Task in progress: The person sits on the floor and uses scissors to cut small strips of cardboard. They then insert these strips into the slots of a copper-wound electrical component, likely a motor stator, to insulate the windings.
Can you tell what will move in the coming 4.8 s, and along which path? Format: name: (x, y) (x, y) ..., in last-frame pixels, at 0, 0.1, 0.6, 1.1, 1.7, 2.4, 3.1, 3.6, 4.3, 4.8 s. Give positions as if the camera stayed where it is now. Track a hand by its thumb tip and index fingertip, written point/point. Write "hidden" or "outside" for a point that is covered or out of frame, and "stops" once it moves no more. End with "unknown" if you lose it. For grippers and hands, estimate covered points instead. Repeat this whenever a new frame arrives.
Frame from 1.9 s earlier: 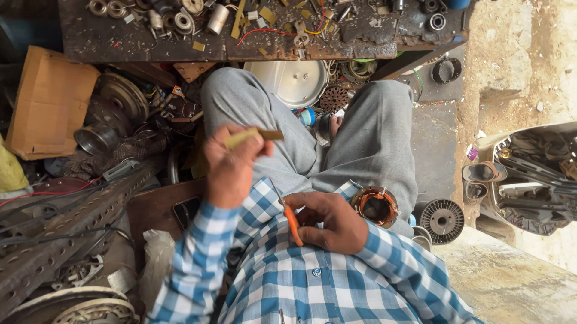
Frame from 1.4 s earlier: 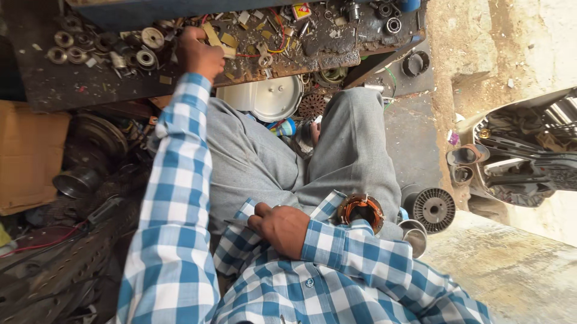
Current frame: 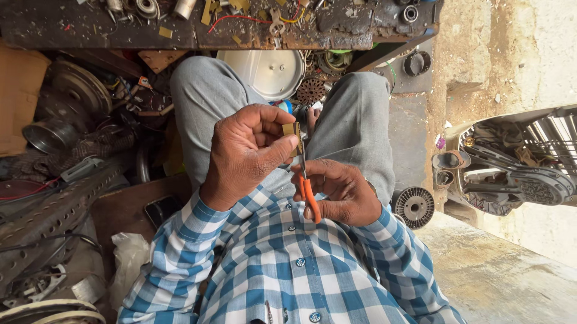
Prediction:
orange-handled scissors: (306, 183) (305, 184) (305, 184) (368, 133) (387, 140) stops
copper-wound motor stator: (358, 194) (358, 194) (358, 194) (358, 194) (358, 194) (364, 188) (364, 187) (367, 184) (369, 186) (370, 188)
small olive cardboard strip: (290, 131) (290, 132) (297, 147) (272, 148) (342, 159) (358, 166) (374, 173) (382, 173) (387, 176) (381, 182)
left hand: (294, 139)/(290, 121) (293, 140)/(290, 122) (297, 155)/(297, 140) (276, 151)/(278, 135) (332, 159)/(337, 148) (355, 169)/(358, 161) (364, 174)/(369, 167) (366, 173)/(380, 169) (371, 174)/(382, 172) (378, 182)/(382, 173)
right hand: (309, 217)/(295, 170) (308, 215)/(296, 170) (304, 214)/(296, 174) (376, 165)/(383, 128) (384, 170)/(392, 159) (380, 182)/(386, 171) (379, 181)/(386, 172) (384, 179)/(390, 169) (385, 185)/(389, 174) (378, 189)/(384, 181)

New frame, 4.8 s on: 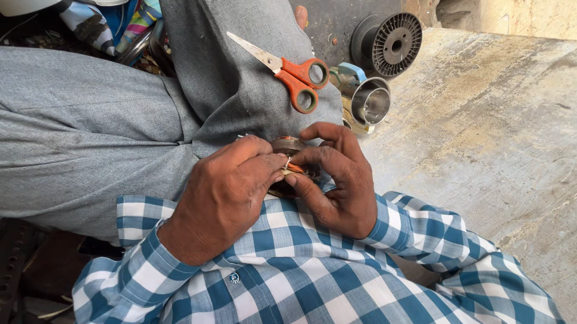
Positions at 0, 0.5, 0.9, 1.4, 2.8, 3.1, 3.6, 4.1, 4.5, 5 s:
copper-wound motor stator: (288, 166) (286, 164) (282, 169) (283, 174) (280, 179) (284, 181) (282, 173) (281, 176) (279, 180) (284, 180)
small olive cardboard strip: (287, 172) (286, 172) (276, 171) (273, 169) (280, 191) (285, 192) (278, 182) (276, 187) (280, 193) (285, 192)
left hand: (283, 174)/(283, 158) (272, 178)/(273, 167) (265, 175)/(265, 164) (265, 176)/(262, 172) (273, 205)/(264, 198) (277, 205)/(271, 193) (277, 197)/(267, 179) (271, 198)/(267, 184) (278, 206)/(262, 189) (284, 211)/(274, 194)
right hand: (289, 179)/(293, 162) (282, 188)/(296, 171) (289, 179)/(293, 162) (286, 173)/(289, 162) (280, 209)/(292, 194) (282, 210)/(294, 194) (284, 203)/(293, 185) (283, 205)/(288, 188) (286, 200)/(294, 193) (287, 200)/(301, 193)

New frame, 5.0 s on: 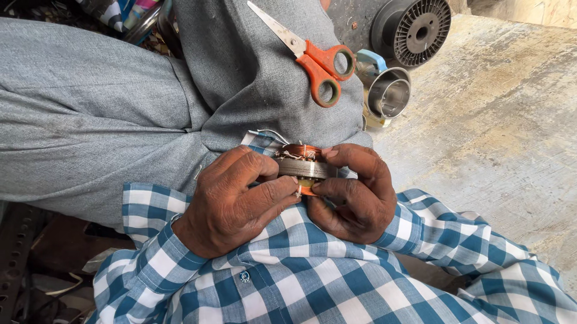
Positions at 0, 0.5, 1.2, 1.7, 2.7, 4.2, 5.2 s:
copper-wound motor stator: (302, 169) (301, 159) (301, 178) (298, 183) (302, 184) (300, 187) (298, 181)
small olive cardboard strip: (305, 184) (302, 168) (298, 169) (300, 172) hidden (297, 169) hidden
left hand: (302, 204)/(294, 185) (301, 183)/(281, 174) (288, 183)/(286, 165) (288, 177)/(288, 169) (290, 180)/(284, 179) (294, 184)/(286, 166) (291, 182)/(287, 183)
right hand: (305, 192)/(322, 186) (309, 180)/(312, 168) (319, 175)/(324, 160) (316, 174)/(318, 162) (314, 166)/(310, 157) (310, 173)/(309, 156) (312, 165)/(312, 155)

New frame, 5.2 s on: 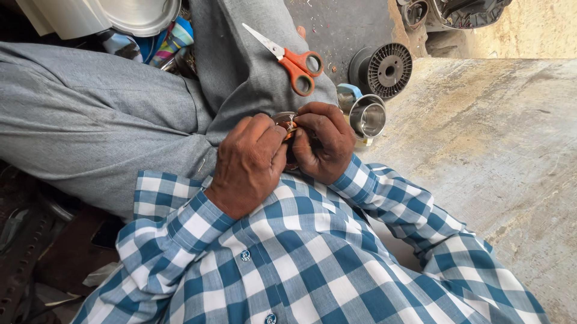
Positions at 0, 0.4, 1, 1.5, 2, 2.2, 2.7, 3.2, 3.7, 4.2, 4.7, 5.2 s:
copper-wound motor stator: (288, 140) (282, 145) (287, 146) (293, 133) (293, 132) (293, 132) (299, 126) (294, 139) (294, 164) (286, 158) (291, 160) (291, 160)
olive cardboard strip: hidden hidden hidden hidden hidden hidden hidden hidden outside outside (120, 53) (260, 118)
left hand: (282, 141)/(279, 138) (281, 136)/(272, 138) (283, 156)/(281, 141) (288, 160)/(288, 139) (291, 159)/(280, 138) (291, 159)/(280, 136) (289, 145)/(286, 141) (278, 140)/(280, 128) (122, 73)/(120, 72) unknown
right hand: (299, 129)/(298, 119) (298, 135)/(295, 125) (296, 153)/(295, 139) (294, 162)/(304, 144) (292, 162)/(304, 144) (294, 164)/(306, 145) (298, 153)/(308, 139) (327, 141)/(321, 132) (311, 157)/(298, 129) (300, 163)/(297, 126) (317, 133)/(316, 101) (299, 134)/(290, 98)

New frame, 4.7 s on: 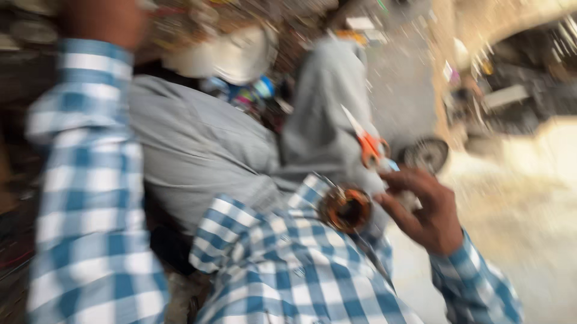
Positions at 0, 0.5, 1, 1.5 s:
olive cardboard strip: (272, 118) (367, 192) (365, 203) (350, 194)
left hand: outside/(136, 1) (349, 191)/(351, 166) (343, 186)/(349, 169) (344, 180)/(349, 163)
right hand: (376, 195)/(382, 168) (368, 196)/(368, 165) (358, 190)/(359, 169) (350, 169)/(350, 157)

